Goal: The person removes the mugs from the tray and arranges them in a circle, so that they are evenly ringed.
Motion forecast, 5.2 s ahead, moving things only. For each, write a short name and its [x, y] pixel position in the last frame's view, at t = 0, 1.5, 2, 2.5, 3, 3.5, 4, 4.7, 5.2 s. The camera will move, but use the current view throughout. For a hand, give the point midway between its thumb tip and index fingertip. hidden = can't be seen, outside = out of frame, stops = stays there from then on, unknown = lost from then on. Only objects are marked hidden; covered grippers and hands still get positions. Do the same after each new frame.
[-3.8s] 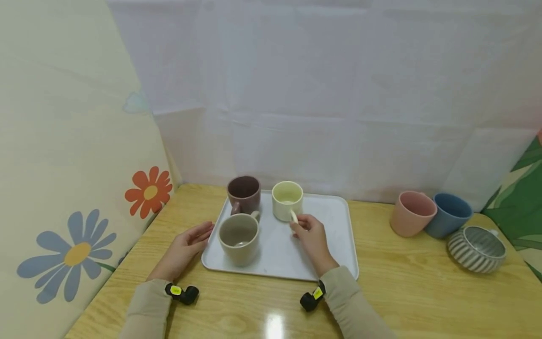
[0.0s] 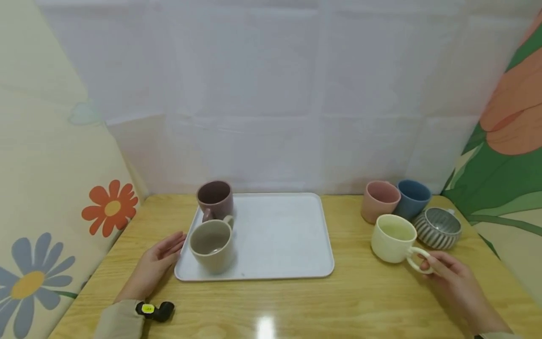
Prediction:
pale yellow mug: [393, 238] [427, 250] stops
right hand: [406, 256] [441, 260] [404, 234] [328, 231] [273, 222] [229, 233] [207, 242] [198, 244] [203, 244]

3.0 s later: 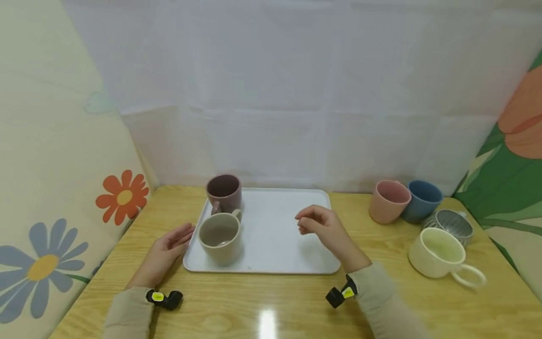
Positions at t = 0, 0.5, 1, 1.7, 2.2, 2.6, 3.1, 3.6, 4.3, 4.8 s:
beige-gray mug: [221, 238] [221, 238] [220, 238] [220, 236] [224, 237] [235, 237] [257, 231] [281, 226] [314, 218] [337, 213]
right hand: [281, 218] [237, 227] [215, 235] [207, 236] [211, 237] [221, 237] [243, 230] [266, 225] [301, 217] [324, 212]

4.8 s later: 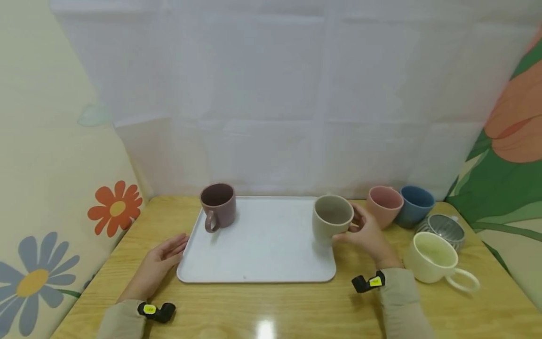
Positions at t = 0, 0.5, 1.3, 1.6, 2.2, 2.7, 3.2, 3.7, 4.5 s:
beige-gray mug: [332, 218] [340, 220] [349, 222] [352, 224] [363, 223] stops
right hand: [318, 219] [326, 218] [337, 219] [340, 220] [349, 222] [351, 224] [348, 222] [348, 223] [359, 221]

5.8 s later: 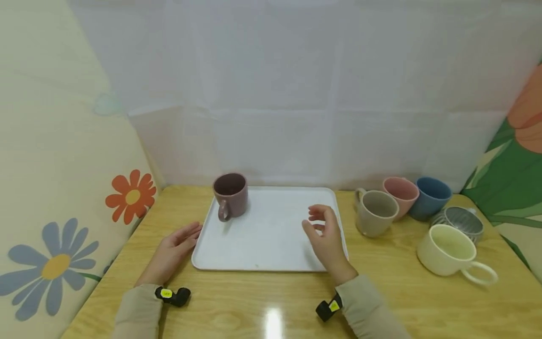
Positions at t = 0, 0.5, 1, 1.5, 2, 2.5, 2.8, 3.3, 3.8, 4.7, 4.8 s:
dark purple mug: [231, 194] [231, 194] [231, 194] [231, 194] [230, 197] [232, 208] [233, 213] [241, 218] [251, 218] [275, 220] [279, 221]
right hand: [288, 213] [251, 220] [227, 217] [207, 220] [211, 220] [222, 228] [229, 230] [241, 233] [248, 231] [271, 243] [274, 245]

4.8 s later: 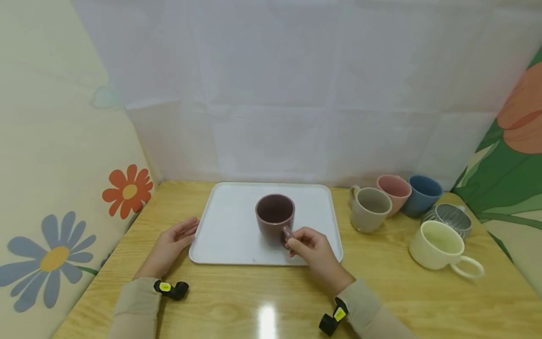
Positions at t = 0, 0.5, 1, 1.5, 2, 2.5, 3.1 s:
dark purple mug: [275, 217] [299, 222] [335, 228] [364, 242] [383, 251] [393, 246] [401, 238]
right hand: [271, 240] [297, 249] [333, 258] [364, 273] [383, 279] [391, 276] [386, 266]

